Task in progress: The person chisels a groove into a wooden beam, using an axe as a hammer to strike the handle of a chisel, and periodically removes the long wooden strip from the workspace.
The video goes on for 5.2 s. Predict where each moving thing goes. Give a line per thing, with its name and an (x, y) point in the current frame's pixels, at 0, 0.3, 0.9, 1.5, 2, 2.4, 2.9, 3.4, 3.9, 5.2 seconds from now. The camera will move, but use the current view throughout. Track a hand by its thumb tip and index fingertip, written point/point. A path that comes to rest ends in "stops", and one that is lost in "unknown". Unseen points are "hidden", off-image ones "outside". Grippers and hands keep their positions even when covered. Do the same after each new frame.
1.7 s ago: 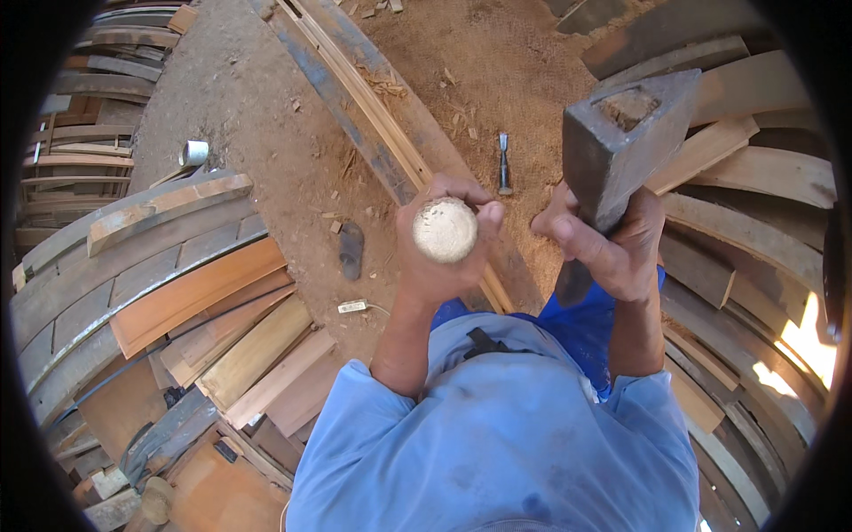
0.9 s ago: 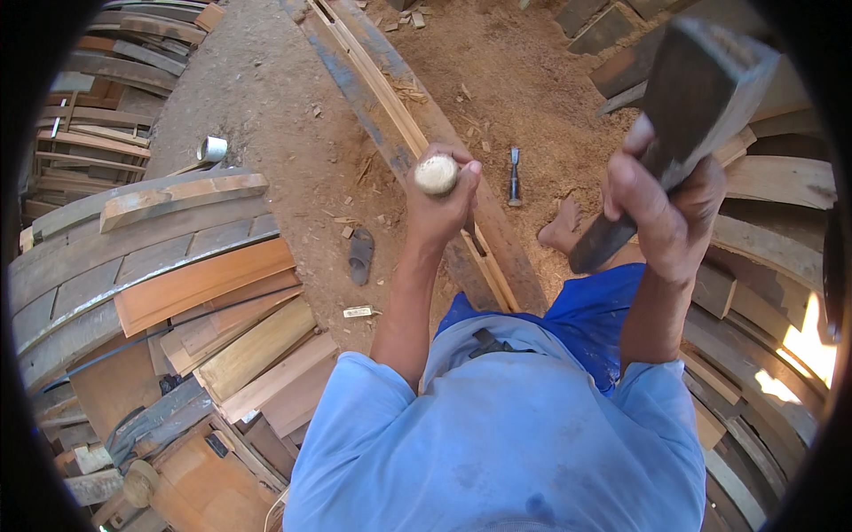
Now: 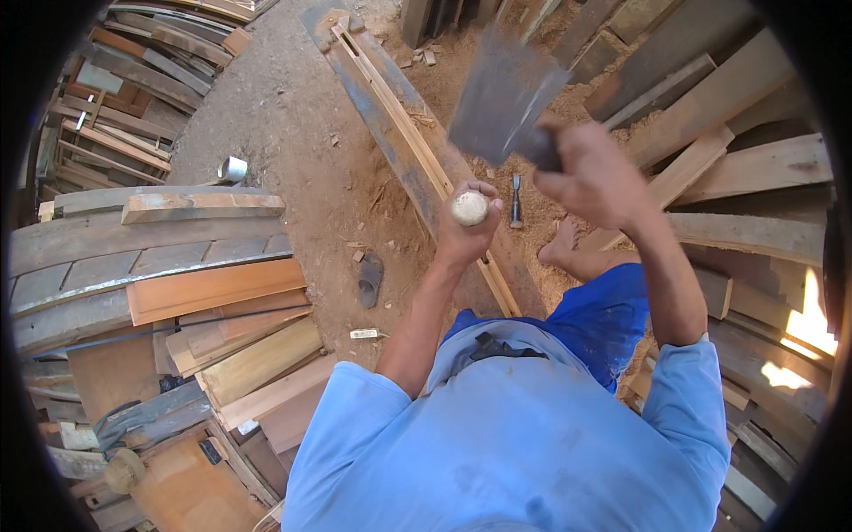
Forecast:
axe with dark handle: (513, 117) (697, 98) (518, 197) (638, 287) (624, 284) (615, 277) (617, 277) (630, 271) (666, 263) (503, 179)
chisel with pale-topped handle: (469, 209) (483, 219) (480, 223) (533, 329) (455, 195) (448, 208) (452, 197) (472, 185) (446, 196) (459, 208)
left hand: (500, 202)/(494, 194) (513, 213)/(506, 204) (511, 209)/(507, 193) (545, 332)/(553, 326) (478, 205)/(466, 177) (479, 198)/(460, 198) (486, 190)/(472, 193) (502, 190)/(493, 188) (477, 187)/(467, 186) (489, 194)/(481, 185)
right hand: (543, 167)/(545, 140) (587, 141)/(584, 126) (554, 238)/(554, 217) (604, 295)/(610, 296) (588, 304)/(592, 304) (578, 301)/(586, 297) (581, 297)/(588, 293) (588, 298)/(596, 296) (606, 293)/(620, 276) (534, 224)/(531, 214)

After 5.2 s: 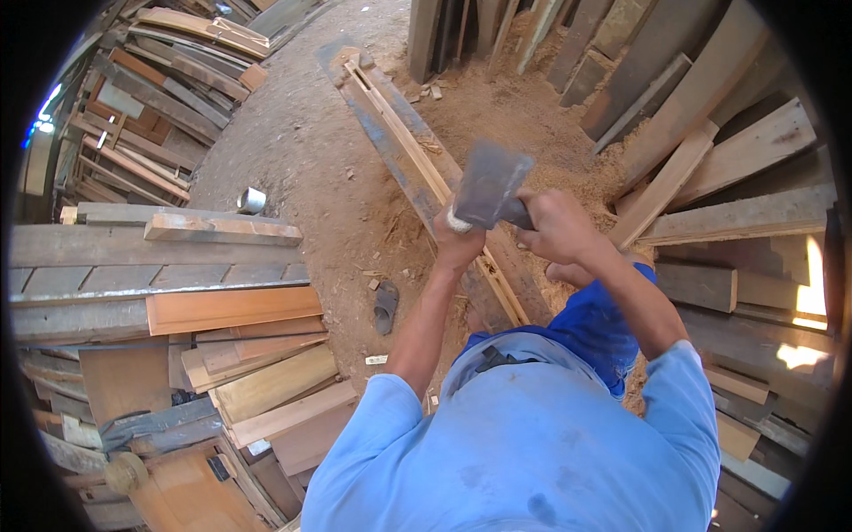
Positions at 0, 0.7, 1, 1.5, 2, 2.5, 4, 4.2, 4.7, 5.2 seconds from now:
axe with dark handle: (495, 190) (555, 281) (556, 293) (584, 252) (643, 274) (627, 245) (502, 250) (490, 214) (486, 189) (494, 182)
chisel with pale-topped handle: (459, 221) (439, 195) (433, 191) (422, 178) (467, 223) (508, 256) hidden (448, 252) (445, 221) (443, 191)
left hand: (485, 207)/(477, 199) (440, 168)/(437, 173) (438, 166)/(435, 172) (451, 166)/(445, 172) (493, 214)/(485, 214) (526, 249)/(524, 239) (480, 238)/(470, 224) (477, 236)/(464, 220) (471, 215)/(461, 200) (464, 188)/(457, 180)
right hand: (526, 228)/(522, 219) (522, 286)/(533, 284) (521, 292)/(532, 290) (544, 261)/(559, 240) (571, 272)/(588, 267) (586, 270)/(596, 257) (500, 250)/(497, 222) (512, 234)/(511, 219) (505, 221)/(495, 198) (502, 224)/(510, 213)

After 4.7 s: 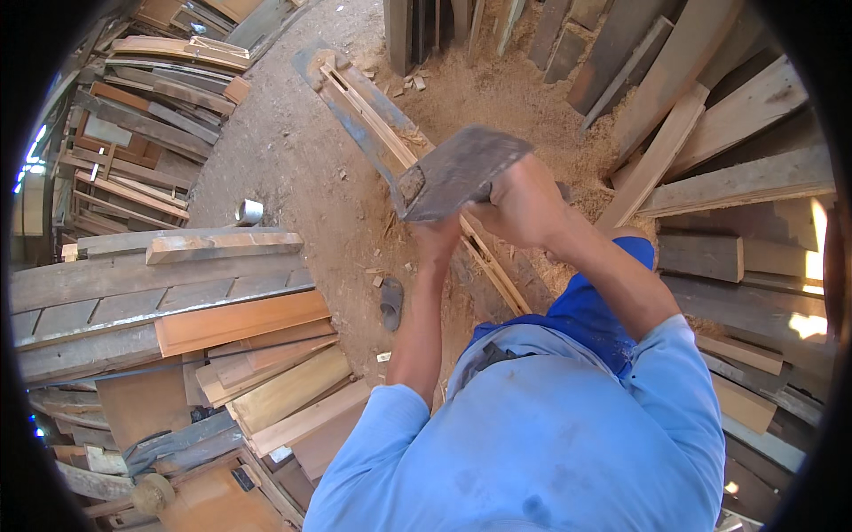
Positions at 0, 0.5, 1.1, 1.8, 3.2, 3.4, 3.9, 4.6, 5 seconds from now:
axe with dark handle: (466, 177) (477, 169) (565, 258) (630, 274) (528, 187) (604, 218) (565, 224) (557, 226) (550, 265)
chisel with pale-topped handle: (434, 212) (429, 188) (410, 178) (414, 197) (510, 255) (531, 309) (541, 238) stops
long grooved wooden beam: (397, 149) (397, 149) (397, 149) (397, 149) (397, 149) (397, 149) (397, 149) (411, 177) (458, 203)
left hand: (457, 204)/(446, 190) (449, 178)/(441, 170) (438, 172)/(427, 170) (450, 184)/(437, 191) (527, 277)/(531, 258) (553, 329)/(560, 316) (564, 311)/(593, 293) (498, 271)/(502, 270) (480, 276)/(489, 272)
right hand: (489, 207)/(476, 185) (489, 210)/(497, 198) (532, 266)/(543, 263) (547, 280)/(567, 279) (530, 239)/(541, 230) (571, 267)/(577, 260) (550, 257)/(553, 238) (552, 253)/(566, 252) (531, 285)/(547, 292)

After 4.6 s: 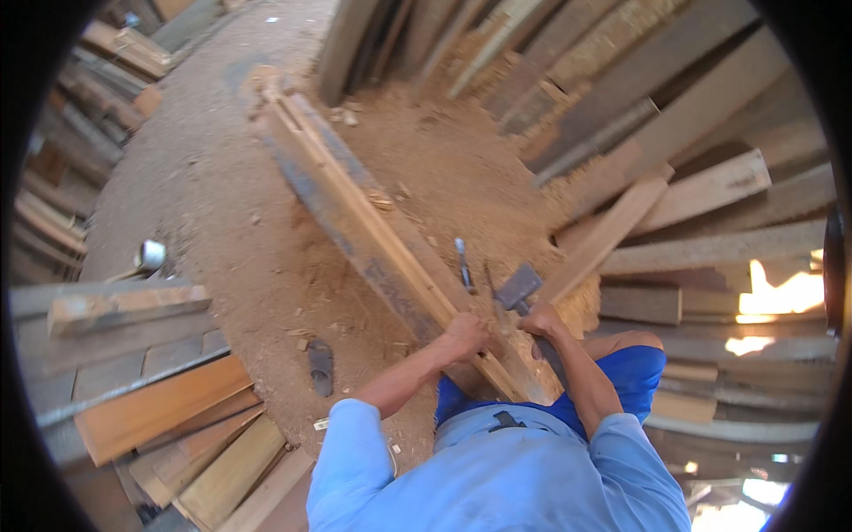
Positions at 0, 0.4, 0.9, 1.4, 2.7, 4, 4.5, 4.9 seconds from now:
axe with dark handle: (520, 293) (518, 333) (518, 327) (565, 448) (536, 482) (509, 467) (528, 498) (608, 524)
long grooved wooden beam: (406, 266) (440, 304) (511, 401) (521, 421) (510, 446) (531, 457) (585, 512) outside
left hand: (469, 346)/(472, 344) (452, 353)/(460, 347) (445, 363)/(453, 345) (478, 360)/(464, 350) (457, 407)/(457, 392) (424, 425)/(437, 408) (483, 485)/(510, 451) outside/(627, 476)
right hand: (518, 321)/(529, 317) (505, 357)/(516, 358) (508, 365)/(509, 364) (542, 465)/(540, 461) (524, 487)/(522, 487) (520, 459)/(517, 453) (564, 500)/(562, 480) (600, 522)/(608, 516)

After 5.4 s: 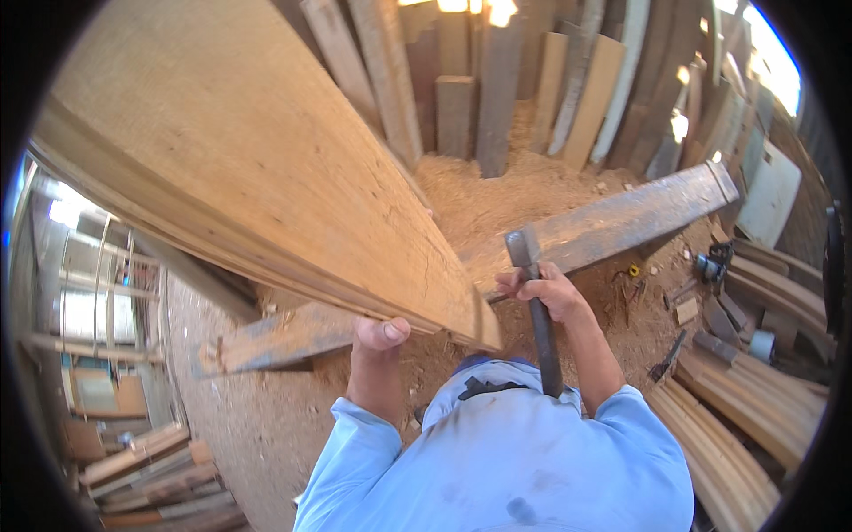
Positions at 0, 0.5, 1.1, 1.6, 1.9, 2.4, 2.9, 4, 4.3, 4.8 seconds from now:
axe with dark handle: (530, 273) (511, 297) (476, 313) (498, 265) (517, 252) (500, 247) (414, 259) (413, 249) (416, 235) (361, 254)
chisel with pale-topped handle: (412, 261) (412, 261) (412, 261) (412, 261) (412, 261) (412, 261) (412, 261) (392, 257) (394, 256) (358, 266)
long grooved wooden beam: (313, 199) (325, 304) (349, 334) (373, 324) (401, 321) (407, 336) (391, 348) (376, 343) (388, 337) (362, 334)
left hand: (400, 328)/(382, 251) (306, 300)/(280, 297) (364, 329)/(356, 335) (402, 304)/(390, 318) (455, 301)/(440, 307) (362, 324)/(353, 347) (363, 331)/(353, 342) (374, 323)/(364, 337) (393, 319)/(388, 336) (269, 349)/(270, 360)
right hand: (525, 297)/(515, 288) (506, 335)/(511, 322) (490, 339)/(495, 318) (525, 282)/(513, 274) (537, 267)/(526, 258) (517, 257)/(511, 250) (431, 262)/(431, 256) (424, 262)/(424, 255) (426, 251)/(427, 246) (363, 278)/(368, 270)

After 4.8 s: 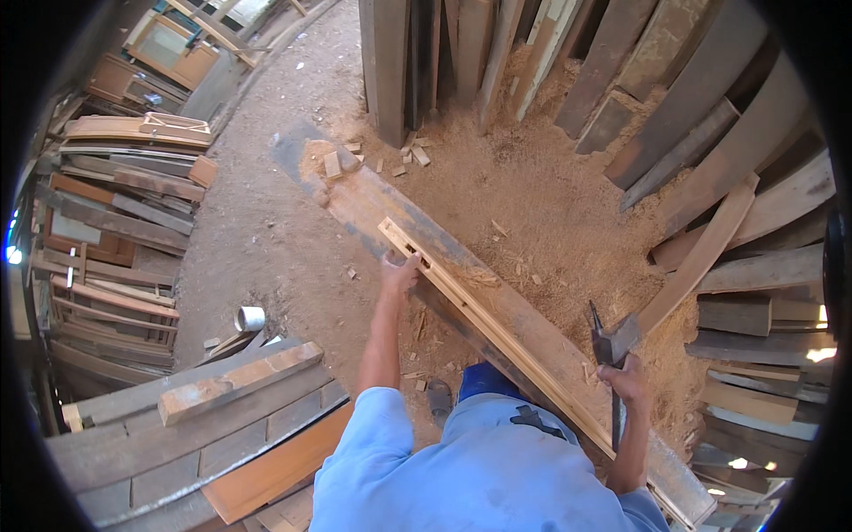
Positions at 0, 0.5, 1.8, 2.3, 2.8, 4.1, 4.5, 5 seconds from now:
axe with dark handle: (622, 348) (562, 278) (523, 260) (513, 255) (595, 286) (649, 216) (643, 212) (485, 173)
chisel with pale-topped handle: (599, 335) (531, 270) (500, 252) (495, 264) (403, 210) (422, 216) (422, 213) (423, 238)
long grooved wooden beam: (513, 348) (497, 344) (504, 310) (487, 316) stops
left hand: (417, 254)/(398, 252) (393, 217)/(396, 212) (439, 223)/(439, 223) (488, 259)/(491, 224) (425, 195)/(422, 199) (443, 205)/(434, 206) (443, 201)/(434, 203) (445, 224)/(437, 224)
right hand: (600, 370)/(605, 361) (538, 303)/(550, 293) (498, 285)/(508, 280) (488, 289)/(497, 272) (567, 328)/(570, 320) (595, 268)/(602, 263) (588, 264)/(595, 261) (503, 236)/(510, 213)

